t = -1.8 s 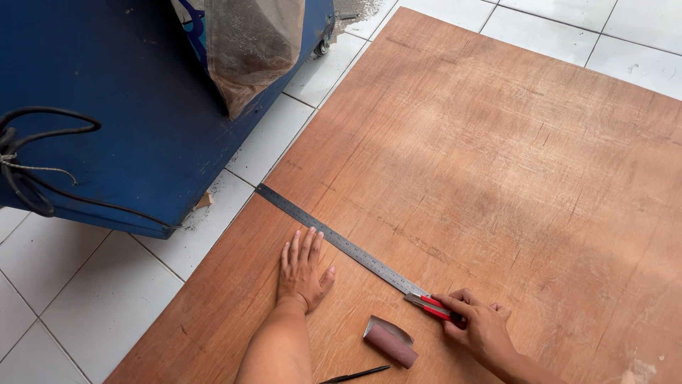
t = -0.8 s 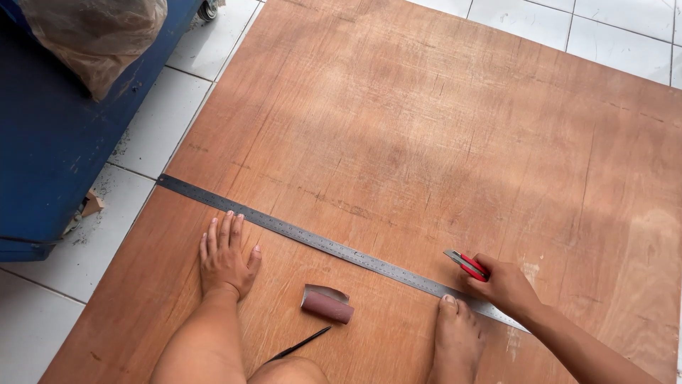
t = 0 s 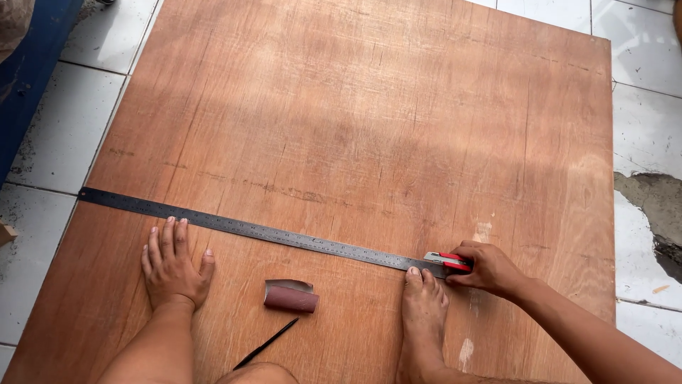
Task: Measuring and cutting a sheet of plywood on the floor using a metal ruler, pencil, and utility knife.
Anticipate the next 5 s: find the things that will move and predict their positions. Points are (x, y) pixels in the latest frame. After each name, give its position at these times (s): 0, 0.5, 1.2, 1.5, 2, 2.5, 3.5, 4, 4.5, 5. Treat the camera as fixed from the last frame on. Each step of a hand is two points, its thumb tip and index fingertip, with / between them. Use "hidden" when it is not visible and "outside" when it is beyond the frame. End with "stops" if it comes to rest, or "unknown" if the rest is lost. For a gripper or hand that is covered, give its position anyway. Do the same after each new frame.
red utility knife: (451, 261) (457, 261) (456, 261) (456, 262) (424, 225) (203, 179) (91, 185) (92, 185) (110, 193) (153, 202)
left hand: (207, 255)/(182, 222) (208, 254)/(182, 221) (208, 255)/(182, 222) (207, 255)/(182, 222) (207, 254)/(175, 221) (206, 254)/(164, 221) (199, 250)/(151, 219) (197, 251)/(158, 219) (200, 252)/(163, 219) (197, 254)/(175, 225)
right hand: (450, 281)/(450, 262) (457, 282)/(458, 265) (458, 282)/(458, 266) (457, 283)/(458, 267) (427, 240)/(426, 240) (211, 192)/(224, 192) (101, 194)/(116, 195) (104, 197)/(120, 191) (122, 201)/(141, 199) (173, 222)/(180, 208)

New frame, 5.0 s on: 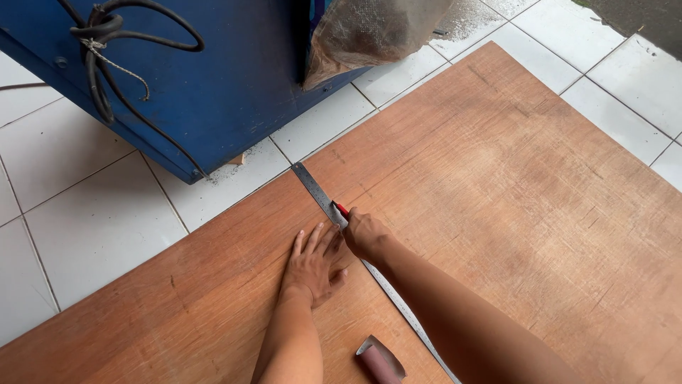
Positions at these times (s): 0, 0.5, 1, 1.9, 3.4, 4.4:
red utility knife: (342, 211) (372, 249) (390, 278) (393, 290) outside outside
long metal ruler: (388, 289) (388, 289) (388, 289) (388, 289) (388, 289) (403, 325)
left hand: (343, 273)/(342, 237) (346, 275)/(345, 237) (371, 276)/(347, 242) (376, 280)/(350, 246) (379, 279)/(351, 245) (409, 316)/(383, 270)
right hand: (345, 236)/(354, 228) (381, 271)/(384, 267) (402, 300)/(404, 297) (403, 314)/(407, 307) outside outside

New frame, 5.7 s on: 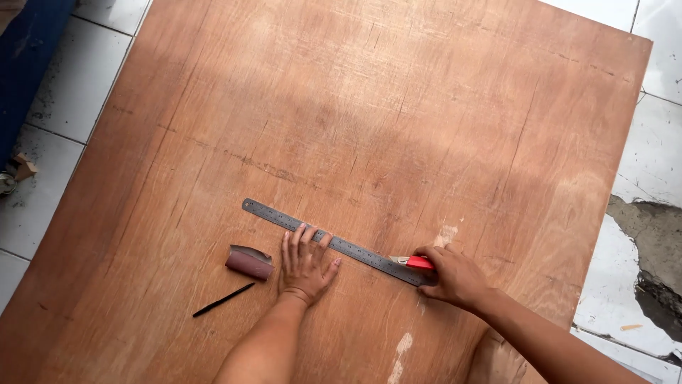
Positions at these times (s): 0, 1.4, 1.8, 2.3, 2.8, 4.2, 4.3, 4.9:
red utility knife: (417, 262) (605, 341) (610, 342) (609, 342) (610, 342) (546, 247) (512, 238) (391, 267)
long metal ruler: (392, 268) (430, 277) (431, 278) (433, 281) (423, 280) stops
left hand: (339, 267)/(329, 242) (355, 286)/(348, 256) (355, 287)/(348, 256) (356, 287)/(349, 255) (357, 285)/(349, 253) (350, 286)/(346, 258) (348, 288)/(345, 259) (342, 292)/(339, 264)
right hand: (424, 298)/(418, 263) (599, 361)/(597, 336) (605, 361)/(607, 335) (608, 364)/(607, 338) (611, 365)/(611, 342) (533, 258)/(533, 261) (498, 247)/(499, 252) (397, 279)/(402, 274)

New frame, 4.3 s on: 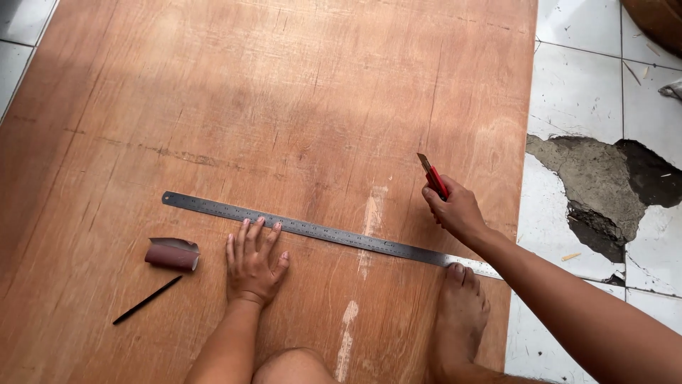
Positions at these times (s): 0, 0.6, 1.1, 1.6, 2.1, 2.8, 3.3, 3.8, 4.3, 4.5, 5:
red utility knife: (435, 178) (322, 223) (321, 227) (320, 229) (359, 234) (358, 218) (350, 216) (324, 234) (324, 235) (325, 234) (353, 236)
left hand: (285, 253)/(279, 225) (280, 259)/(273, 231) (279, 258)/(273, 228) (278, 258)/(273, 227) (278, 254)/(274, 224) (274, 254)/(271, 224) (313, 281)/(315, 245) (310, 284)/(315, 248) (309, 283)/(315, 247) stops
right hand: (423, 189)/(425, 195) (328, 233)/(336, 230) (329, 239)/(338, 236) (335, 238)/(340, 240) (376, 242)/(380, 243) (357, 245)/(365, 238) (349, 248)/(357, 238) (329, 243)/(340, 247) (329, 242)/(342, 244) (332, 241)/(344, 244) (360, 246)/(373, 248)

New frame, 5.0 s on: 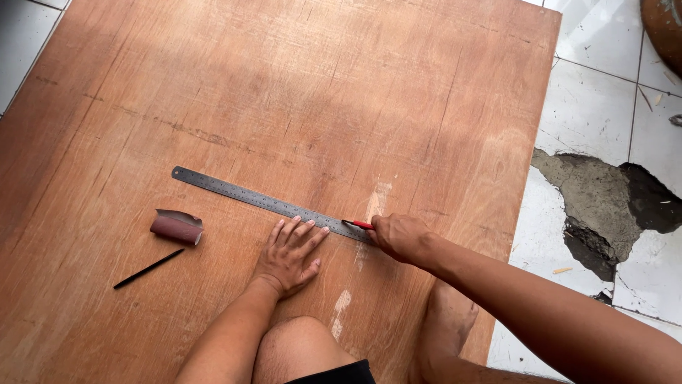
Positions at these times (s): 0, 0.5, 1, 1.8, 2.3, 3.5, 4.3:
red utility knife: (362, 225) (371, 225) (340, 217) (340, 217) (366, 226) (471, 258) (616, 287)
right hand: (369, 235)/(381, 239) (378, 233)/(391, 238) (343, 222)/(355, 229) (347, 225)/(358, 230) (373, 234)/(384, 238) (483, 265)/(497, 271) (613, 296)/(633, 300)

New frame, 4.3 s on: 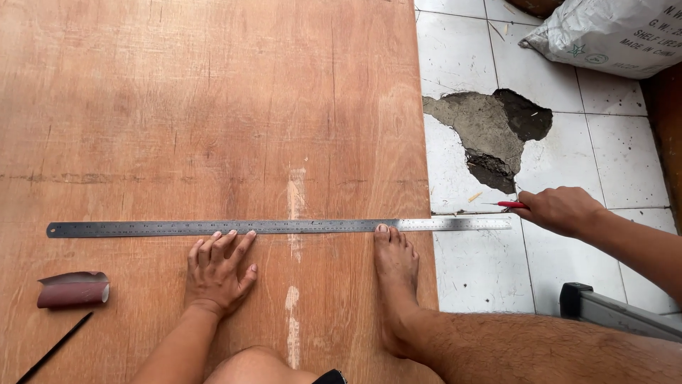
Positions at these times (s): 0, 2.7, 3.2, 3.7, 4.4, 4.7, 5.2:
red utility knife: (513, 205) outside outside outside (16, 228) (75, 232) (156, 230)
right hand: (512, 212)/(528, 211) outside outside outside (29, 232)/(59, 225) (95, 235)/(117, 231) (174, 241)/(188, 233)

